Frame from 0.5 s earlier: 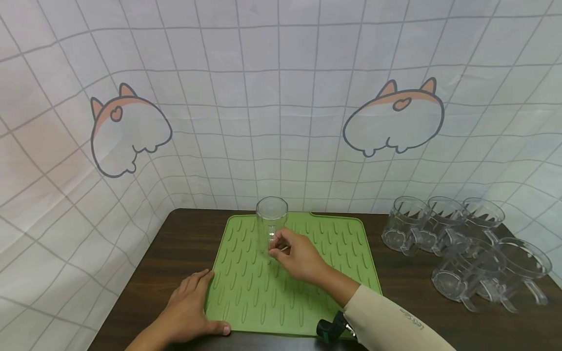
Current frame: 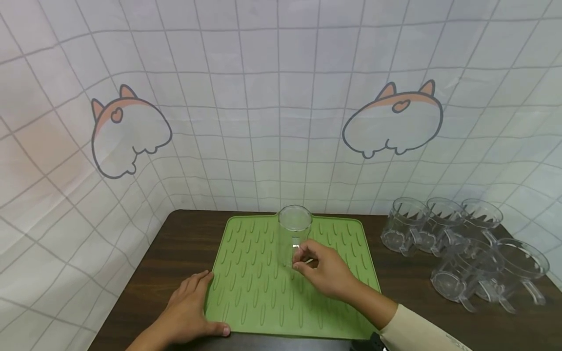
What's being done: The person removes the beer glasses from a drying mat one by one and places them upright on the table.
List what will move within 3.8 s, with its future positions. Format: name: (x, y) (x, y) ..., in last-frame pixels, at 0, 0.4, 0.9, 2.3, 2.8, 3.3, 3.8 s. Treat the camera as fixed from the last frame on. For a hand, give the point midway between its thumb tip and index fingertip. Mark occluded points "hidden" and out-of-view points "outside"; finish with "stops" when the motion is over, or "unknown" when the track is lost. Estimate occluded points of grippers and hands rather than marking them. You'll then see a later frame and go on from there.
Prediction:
clear beer glass with handle: (294, 237) (315, 249) (334, 258) (343, 261) (339, 263) (336, 266) (333, 267)
right hand: (293, 260) (315, 274) (334, 286) (347, 293) (344, 294) (340, 294) (338, 297)

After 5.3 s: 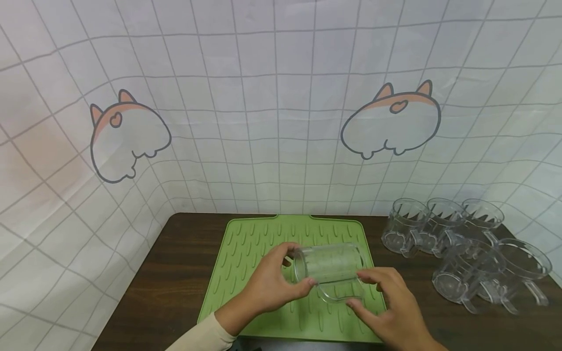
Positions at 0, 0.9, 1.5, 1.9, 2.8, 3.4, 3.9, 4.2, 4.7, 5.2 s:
clear beer glass with handle: (328, 265) (329, 260) (331, 260) (331, 262) (343, 264) (373, 262) (403, 264) (416, 267) (425, 272) (428, 271)
left hand: (307, 260) (305, 264) (313, 273) (315, 273) (316, 273) (299, 272) (291, 273) (288, 274) stops
right hand: (348, 281) (354, 282) (347, 287) (341, 293) (348, 296) (379, 295) (410, 299) (422, 300) (433, 303) (436, 302)

